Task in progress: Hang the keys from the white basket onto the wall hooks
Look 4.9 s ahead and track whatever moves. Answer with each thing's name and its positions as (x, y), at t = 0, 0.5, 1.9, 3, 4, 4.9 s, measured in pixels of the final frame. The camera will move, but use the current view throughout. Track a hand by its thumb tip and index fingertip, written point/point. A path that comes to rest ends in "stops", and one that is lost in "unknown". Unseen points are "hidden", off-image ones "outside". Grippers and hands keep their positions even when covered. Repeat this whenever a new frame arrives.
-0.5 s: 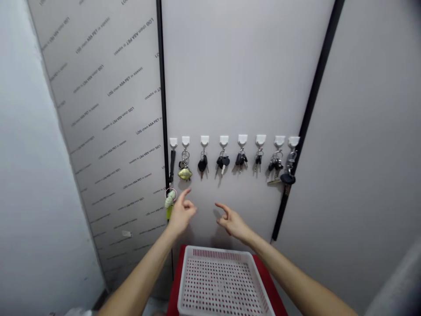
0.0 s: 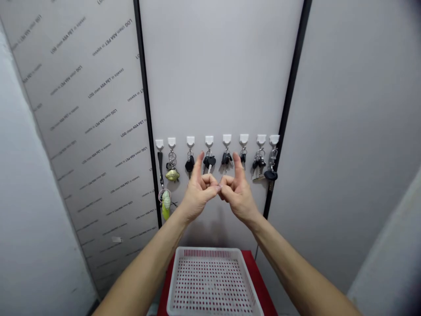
lanyard keychain with green plush charm: (164, 193) (158, 172) (148, 166) (187, 279) stops
keys with olive-gold charm: (172, 172) (172, 172) (161, 145) (228, 288) stops
keys with black oval head: (190, 164) (190, 164) (205, 235) (213, 268) hidden hidden
wide bunch of black-headed keys: (209, 162) (209, 162) (209, 162) (209, 162) (213, 258) (212, 275)
bunch of slim black keys: (226, 160) (226, 160) (226, 160) (225, 159) (229, 263) hidden
small bunch of black keys: (243, 159) (243, 159) (243, 159) (243, 159) (243, 159) (244, 145)
black keys on large ring: (258, 164) (258, 164) (258, 164) (258, 164) (258, 164) (273, 147)
left hand: (222, 187)/(201, 154) (169, 174)/(157, 164) (158, 128)/(155, 126) (210, 207)/(208, 198) (211, 265)/(219, 258) (249, 147)/(249, 151)
right hand: (220, 186)/(234, 155) (204, 170)/(205, 159) (209, 230)/(205, 234) (232, 158)/(230, 157) (232, 252)/(220, 254) (274, 145)/(269, 144)

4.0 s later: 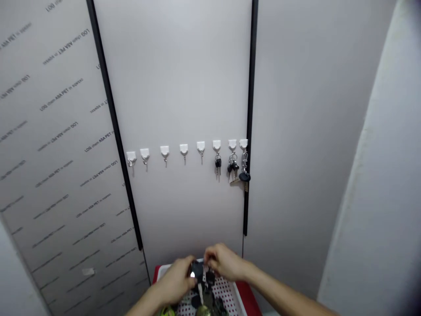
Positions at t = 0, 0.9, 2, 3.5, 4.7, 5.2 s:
lanyard keychain with green plush charm: (168, 311) (168, 311) (168, 311) (170, 312) (153, 228) (125, 214)
wide bunch of black-headed keys: (197, 271) (198, 288) stops
small bunch of black keys: (218, 164) (218, 151) (204, 249) hidden hidden hidden
black keys on large ring: (232, 168) (243, 151) (232, 224) hidden hidden hidden
large black keys with metal clip: (245, 175) (245, 175) (223, 240) hidden hidden hidden
left hand: (192, 282)/(200, 272) (220, 154)/(221, 157) (203, 254)/(204, 257) (184, 277)/(178, 278) (154, 203)/(153, 197) (127, 183)/(124, 182)
right hand: (212, 262)/(200, 268) (241, 150)/(238, 149) (225, 228)/(226, 230) (191, 267)/(201, 280) (148, 192)/(149, 198) (122, 173)/(127, 182)

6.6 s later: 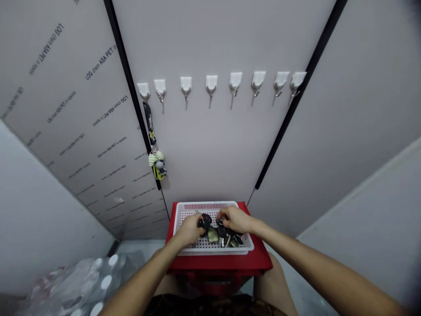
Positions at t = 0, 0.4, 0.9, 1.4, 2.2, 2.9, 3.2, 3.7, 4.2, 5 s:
keys with black oval head: hidden hidden (204, 218) (204, 218) (204, 218) (204, 219) (203, 217) (192, 177) (189, 130) (187, 119)
wide bunch of black-headed keys: (205, 222) (201, 205) (198, 197) (172, 131) (164, 116) stops
left hand: (203, 230)/(206, 222) (200, 211)/(201, 205) (194, 194)/(193, 196) (166, 117)/(168, 117) (167, 154)/(169, 149) (203, 230)/(204, 226) (206, 227)/(206, 223) (192, 168)/(195, 174) (185, 113)/(185, 116) (199, 186)/(199, 180)
right hand: (227, 223)/(218, 222) (212, 210)/(203, 199) (203, 189)/(198, 190) (174, 121)/(171, 126) (193, 171)/(188, 169) (211, 221)/(207, 222) (207, 213)/(205, 213) (196, 173)/(195, 170) (189, 112)/(189, 117) (216, 189)/(212, 188)

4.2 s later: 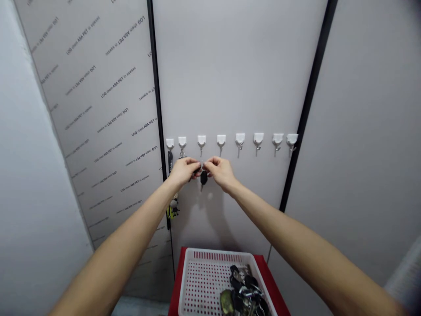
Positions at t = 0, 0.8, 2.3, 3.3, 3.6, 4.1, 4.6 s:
keys with black oval head: (203, 176) (201, 164) stops
small bunch of black keys: hidden hidden (222, 235) (222, 150) (217, 154) (221, 160) (221, 160)
left hand: (201, 164)/(201, 166) (210, 230)/(210, 224) (220, 234)/(218, 231) (215, 155)/(219, 149) (216, 161)/(219, 157) (226, 244)/(228, 238) (232, 286)/(233, 276)
right hand: (204, 164)/(204, 167) (228, 236)/(223, 234) (225, 243)/(219, 230) (228, 149)/(224, 149) (225, 155)/(221, 156) (239, 244)/(233, 239) (239, 281)/(234, 275)

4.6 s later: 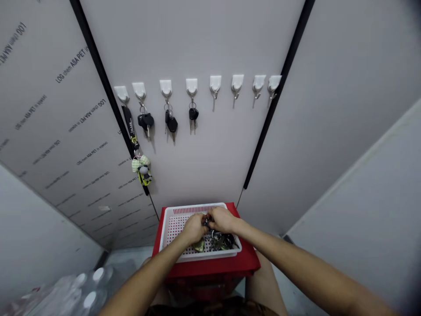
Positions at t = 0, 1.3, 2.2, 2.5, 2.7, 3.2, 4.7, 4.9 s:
keys with olive-gold charm: (199, 245) (199, 245) (199, 245) (199, 245) (219, 243) (207, 224) (232, 124) (232, 126)
bunch of slim black keys: (207, 221) (214, 164) (215, 112) stops
left hand: (206, 229)/(208, 221) (215, 164)/(213, 159) (209, 177)/(210, 165) (214, 231)/(216, 223) (215, 238)/(219, 230) (206, 210)/(207, 206) (218, 160)/(222, 153) (211, 209)/(214, 202)
right hand: (212, 224)/(209, 221) (219, 155)/(217, 158) (226, 155)/(220, 149) (229, 226)/(223, 222) (229, 233)/(222, 229) (225, 227)/(220, 223) (244, 109)/(242, 105) (231, 173)/(226, 169)

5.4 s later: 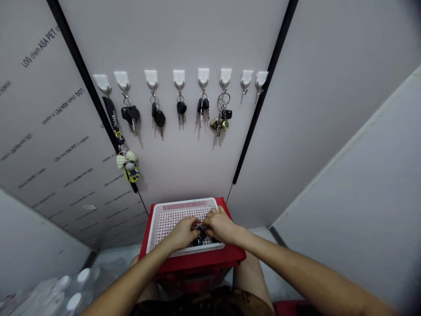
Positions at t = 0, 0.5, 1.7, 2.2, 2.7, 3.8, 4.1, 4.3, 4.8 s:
black keys on large ring: (218, 238) (218, 238) (218, 238) (218, 238) (212, 233) (232, 170) (264, 114) (263, 100) (258, 111)
large black keys with metal clip: (201, 233) (200, 225) (231, 169) (241, 122) stops
left hand: (197, 234)/(202, 227) (194, 225)/(199, 222) (220, 167)/(222, 157) (221, 178)/(224, 171) (204, 242)/(208, 230) (222, 180)/(228, 170) (257, 154)/(263, 135) (248, 159)/(251, 142) (204, 174)/(202, 159)
right hand: (208, 233)/(205, 228) (199, 220)/(198, 221) (231, 152)/(229, 156) (244, 100)/(243, 106) (215, 227)/(208, 221) (236, 156)/(235, 157) (273, 97)/(272, 97) (273, 85)/(273, 84) (240, 144)/(235, 140)

